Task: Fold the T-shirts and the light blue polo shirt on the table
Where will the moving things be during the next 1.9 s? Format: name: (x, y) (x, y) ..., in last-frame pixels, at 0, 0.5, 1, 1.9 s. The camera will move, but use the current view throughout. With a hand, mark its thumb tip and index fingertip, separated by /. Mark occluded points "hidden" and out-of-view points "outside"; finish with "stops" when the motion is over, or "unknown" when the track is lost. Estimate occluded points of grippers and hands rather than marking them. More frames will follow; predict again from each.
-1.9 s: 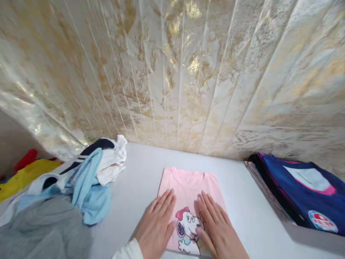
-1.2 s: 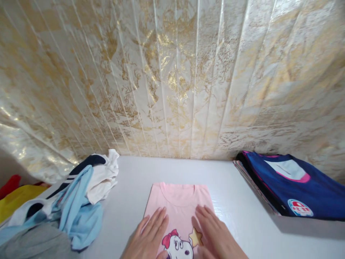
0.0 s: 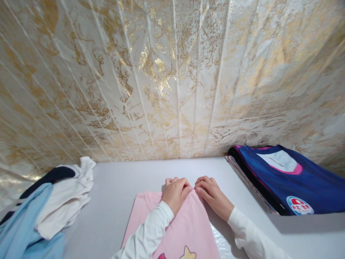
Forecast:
left hand: (190, 186)/(190, 191) (192, 189)/(193, 191) (196, 192)/(195, 193) (198, 190)/(197, 193)
right hand: (197, 187)/(196, 193) (195, 190)/(197, 196) (203, 188)/(206, 198) (199, 196)/(201, 201)

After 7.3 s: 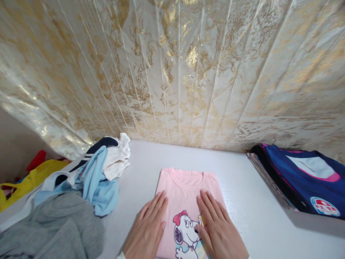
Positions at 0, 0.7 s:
left hand: (162, 220)/(171, 199) (157, 208)/(157, 211)
right hand: (196, 224)/(197, 197) (220, 205)/(221, 208)

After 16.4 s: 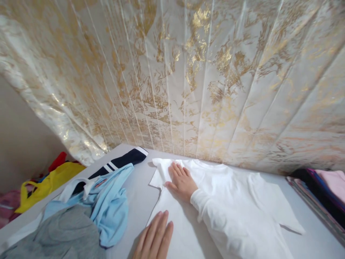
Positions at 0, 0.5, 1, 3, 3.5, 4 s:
left hand: (168, 244)/(175, 221) (166, 225)/(171, 202) (182, 255)/(191, 227) unknown
right hand: (167, 181)/(170, 166) (239, 218)/(238, 196) outside/(229, 235) outside outside (210, 253)/(198, 216)

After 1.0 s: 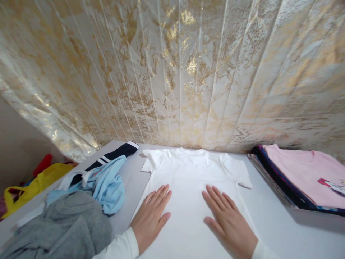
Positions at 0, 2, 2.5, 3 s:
right hand: (206, 221)/(202, 196) outside outside/(179, 230) (188, 209)/(180, 187)

